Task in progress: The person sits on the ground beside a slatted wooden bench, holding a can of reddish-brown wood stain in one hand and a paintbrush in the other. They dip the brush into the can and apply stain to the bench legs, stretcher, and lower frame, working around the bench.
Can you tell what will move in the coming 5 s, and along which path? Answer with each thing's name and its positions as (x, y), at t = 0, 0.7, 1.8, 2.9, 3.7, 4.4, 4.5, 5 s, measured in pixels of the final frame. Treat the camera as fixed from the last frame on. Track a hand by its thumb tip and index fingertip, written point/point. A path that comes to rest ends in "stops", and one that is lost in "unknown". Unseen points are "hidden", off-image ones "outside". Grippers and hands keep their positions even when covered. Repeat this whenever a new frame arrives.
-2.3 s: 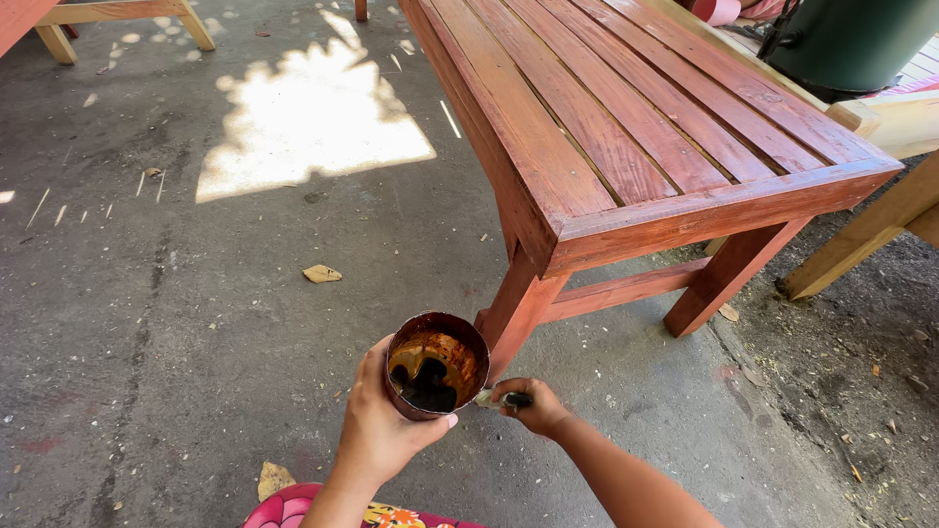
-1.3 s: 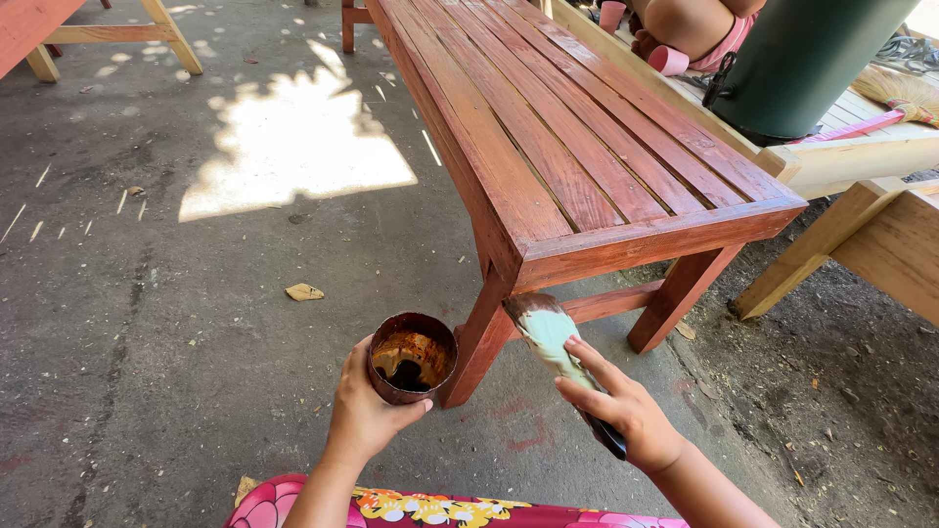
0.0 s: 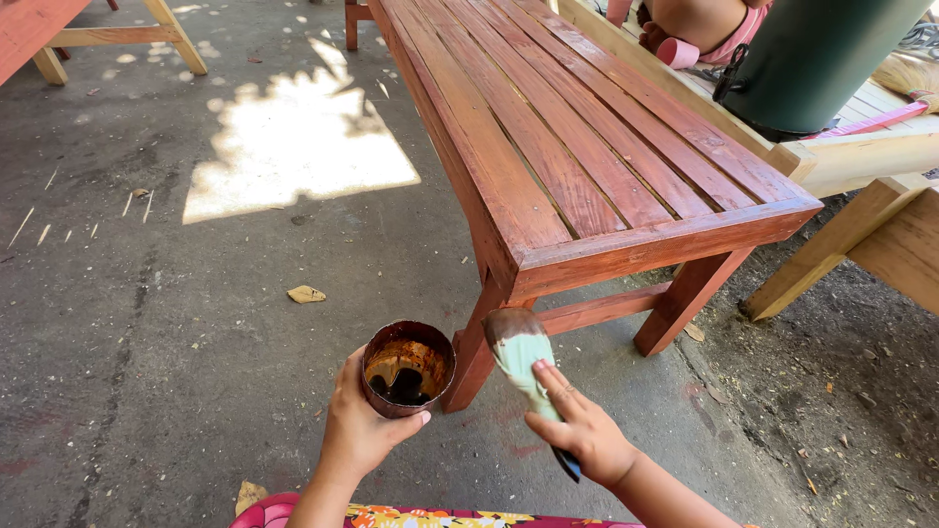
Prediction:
can of wood stain: (406, 370) (412, 366) (450, 415) (409, 367) (413, 364) (409, 365) (409, 363) (410, 372)
paintbrush with black handle: (530, 375) (509, 362) (455, 427) (520, 377) (491, 408) (559, 366) (543, 370) (492, 441)
left hand: (424, 413)/(374, 344) (435, 397)/(383, 333) (466, 457)/(444, 368) (423, 407)/(375, 349) (429, 404)/(382, 343) (424, 406)/(377, 344) (425, 404)/(378, 343) (426, 414)/(380, 350)
right hand: (551, 436)/(533, 420) (517, 416)/(512, 408) (469, 454)/(448, 426) (528, 400)/(521, 386) (510, 451)/(499, 446) (574, 418)/(558, 401) (552, 423)/(533, 411) (508, 482)/(497, 473)

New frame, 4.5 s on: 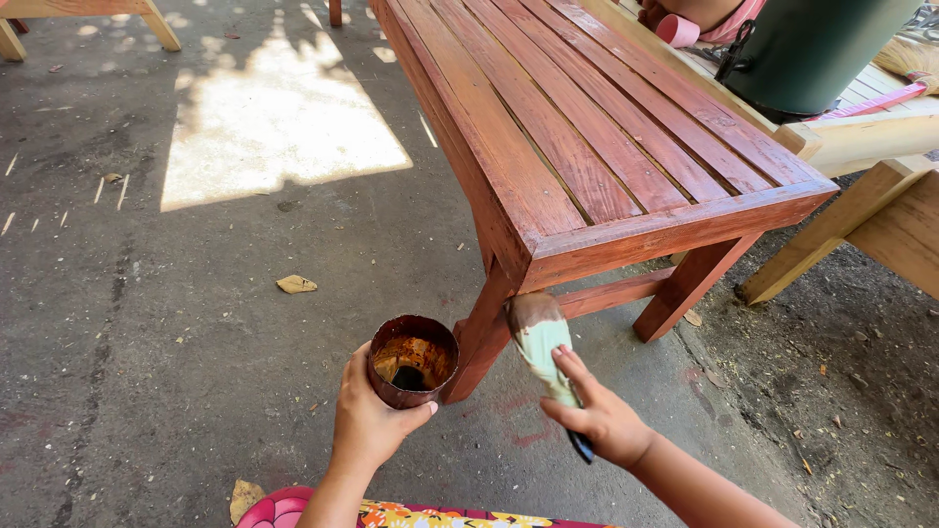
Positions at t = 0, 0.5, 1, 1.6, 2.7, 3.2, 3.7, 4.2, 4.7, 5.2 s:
can of wood stain: (412, 361) (414, 370) (411, 372) (417, 369) (420, 370) (419, 366) (422, 369) (425, 366) (423, 364) (434, 371)
paintbrush with black handle: (552, 364) (496, 436) (480, 408) (490, 400) (467, 409) (528, 376) (486, 401) (512, 385) (550, 359) (477, 406)
left hand: (430, 404)/(378, 339) (432, 414)/(382, 348) (429, 416)/(379, 352) (435, 412)/(385, 347) (438, 412)/(388, 347) (438, 408)/(390, 347) (442, 410)/(394, 347) (444, 409)/(392, 340) (442, 405)/(392, 343) (453, 414)/(400, 349)
right hand: (562, 419)/(543, 407) (514, 477)/(502, 468) (483, 432)/(477, 419) (491, 421)/(485, 408) (475, 429)/(464, 420) (537, 400)/(529, 386) (494, 421)/(482, 410) (520, 409)/(511, 397) (557, 387)/(549, 371) (484, 425)/(475, 418)

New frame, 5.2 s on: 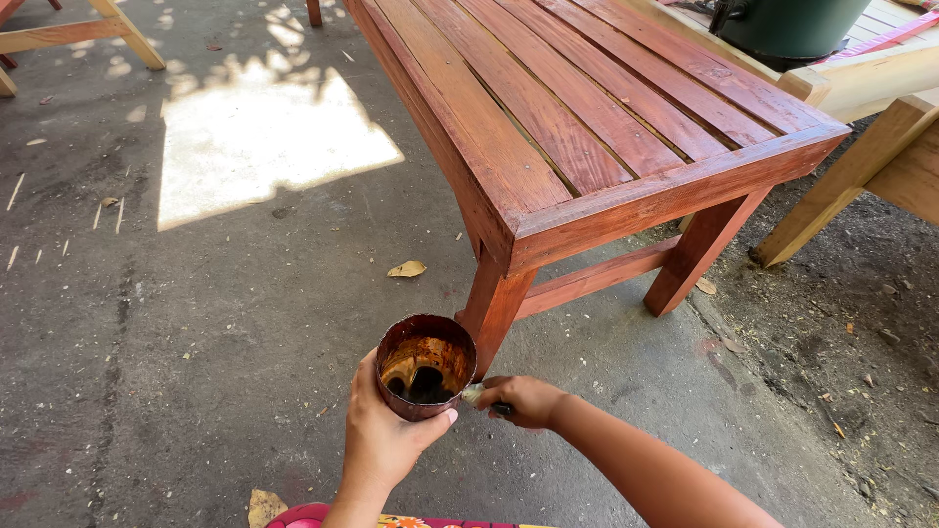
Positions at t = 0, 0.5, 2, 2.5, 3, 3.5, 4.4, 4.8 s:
can of wood stain: (425, 367) (418, 367) (447, 400) (459, 411) (459, 390) (464, 382) (479, 390) (452, 365)
paintbrush with black handle: (483, 397) (477, 405) (447, 401) (464, 411) (471, 408) (518, 395) (581, 398) (583, 348)
left hand: (449, 409)/(389, 347) (442, 409)/(384, 342) (461, 442)/(432, 353) (469, 449)/(449, 362) (469, 451)/(440, 354) (475, 434)/(446, 339) (496, 437)/(465, 341) (463, 415)/(416, 339)
right hand: (492, 416)/(481, 410) (487, 426)/(478, 418) (462, 423)/(442, 399) (454, 436)/(446, 408) (469, 441)/(463, 402) (521, 419)/(529, 378) (575, 427)/(575, 371) (559, 364)/(568, 310)

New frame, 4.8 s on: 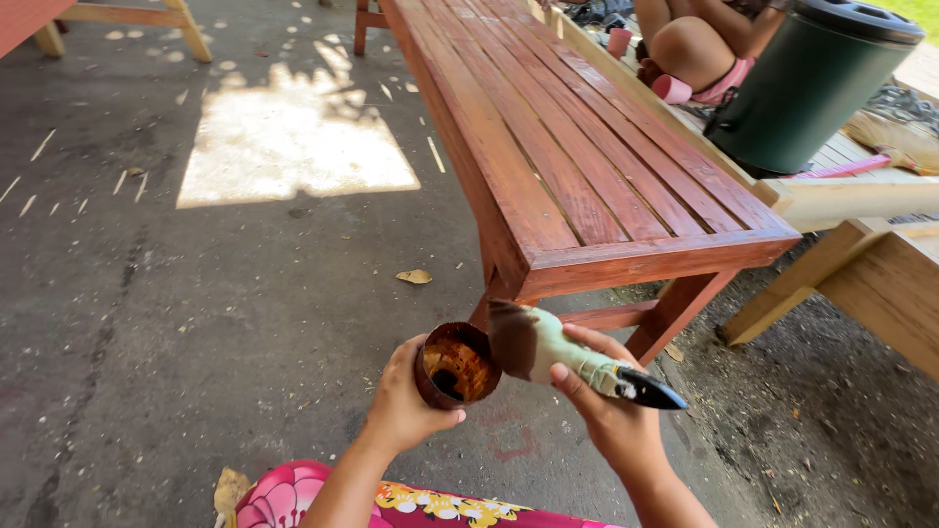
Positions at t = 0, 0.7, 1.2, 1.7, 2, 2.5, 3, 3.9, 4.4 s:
can of wood stain: (456, 367) (358, 324) (341, 339) (338, 333) (345, 332) (338, 334) (338, 334) (315, 326) (326, 327)
paintbrush with black handle: (575, 361) (451, 331) (420, 381) (423, 380) (416, 393) (419, 383) (419, 385) (442, 365) (470, 329)
left hand: (458, 411)/(429, 338) (380, 360)/(317, 316) (360, 371)/(298, 329) (358, 363)/(298, 323) (366, 365)/(304, 323) (357, 368)/(296, 326) (359, 367)/(299, 325) (344, 357)/(278, 323) (353, 359)/(287, 319)
right hand: (555, 370)/(567, 329) (436, 335)/(451, 322) (409, 374)/(416, 357) (410, 366)/(414, 348) (402, 384)/(406, 367) (407, 383)/(418, 370) (409, 385)/(419, 369) (427, 389)/(430, 373) (459, 368)/(460, 359)

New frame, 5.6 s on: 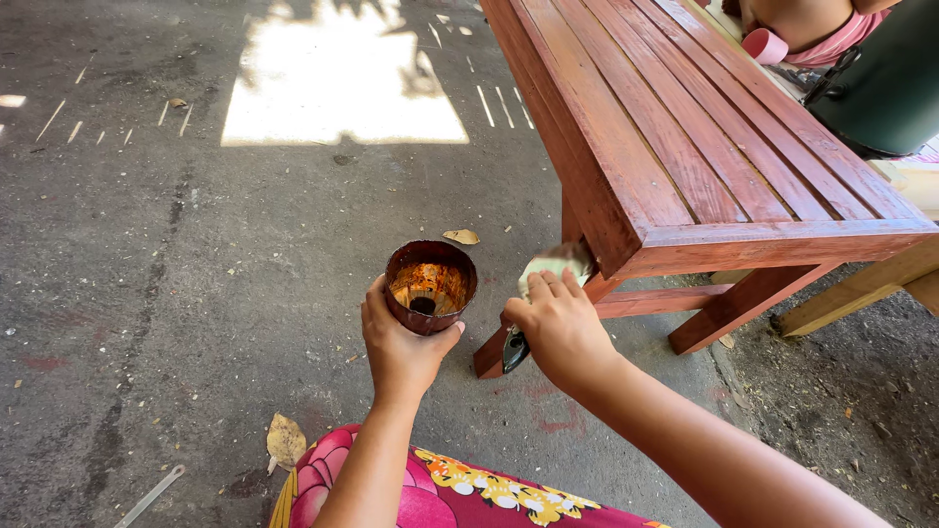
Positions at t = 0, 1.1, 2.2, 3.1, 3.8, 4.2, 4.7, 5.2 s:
can of wood stain: (430, 286) (417, 287) (417, 287) (481, 343) (451, 301) (442, 300) stops
paintbrush with black handle: (544, 293) (549, 293) (515, 338) (496, 315) (569, 236) (534, 263) (537, 245) (568, 208)
left hand: (455, 326)/(389, 279) (447, 324)/(379, 277) (446, 324)/(378, 275) (496, 377)/(468, 291) (459, 348)/(411, 287) (457, 343)/(403, 284) stops
right hand: (526, 322)/(515, 315) (533, 324)/(526, 315) (509, 359)/(496, 357) (483, 345)/(476, 315) (553, 246)/(579, 229) (522, 269)/(536, 248) (526, 247)/(540, 228) (554, 215)/(571, 193)

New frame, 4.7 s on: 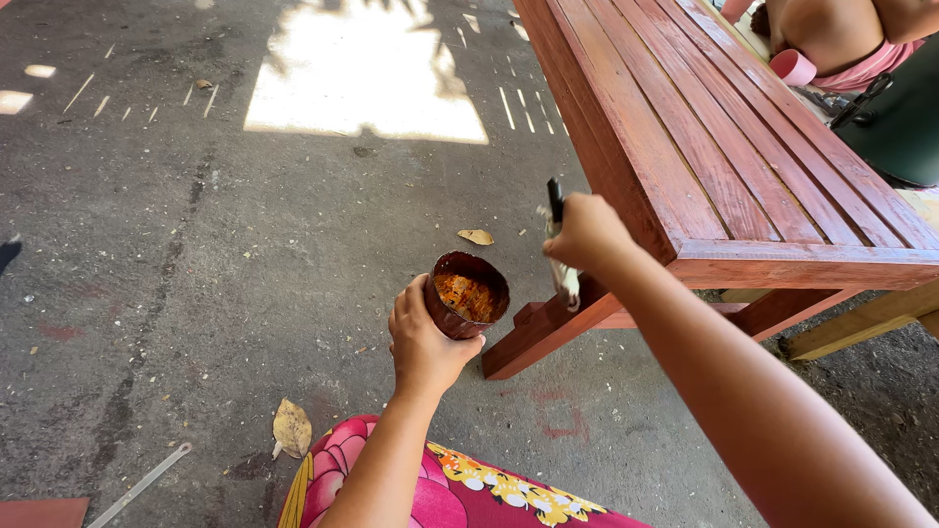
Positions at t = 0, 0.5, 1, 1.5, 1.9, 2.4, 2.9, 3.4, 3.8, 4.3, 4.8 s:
can of wood stain: (467, 295) (465, 294) (468, 294) (469, 294) (466, 293) (460, 291) (461, 296) (447, 290) (450, 288) (448, 292) (411, 278)
paintbrush with black handle: (562, 249) (598, 214) (586, 207) (564, 247) (561, 258) (546, 275) (498, 349) (485, 355) (506, 334) (497, 332) (517, 340)
left hand: (478, 339)/(430, 276) (477, 337)/(429, 274) (479, 337)/(431, 275) (482, 337)/(431, 273) (479, 337)/(426, 274) (475, 335)/(422, 274) (474, 336)/(421, 275) (463, 328)/(404, 271) (465, 328)/(407, 273) (467, 332)/(409, 275) (441, 313)/(368, 267)
right hand: (551, 250)/(566, 232) (583, 221)/(601, 199) (571, 219)/(586, 201) (556, 248)/(570, 232) (549, 264)/(563, 247) (536, 277)/(551, 264) (480, 321)/(487, 308) (476, 349)/(482, 334) (488, 313)/(497, 296) (487, 323)/(496, 308) (516, 375)/(506, 363)

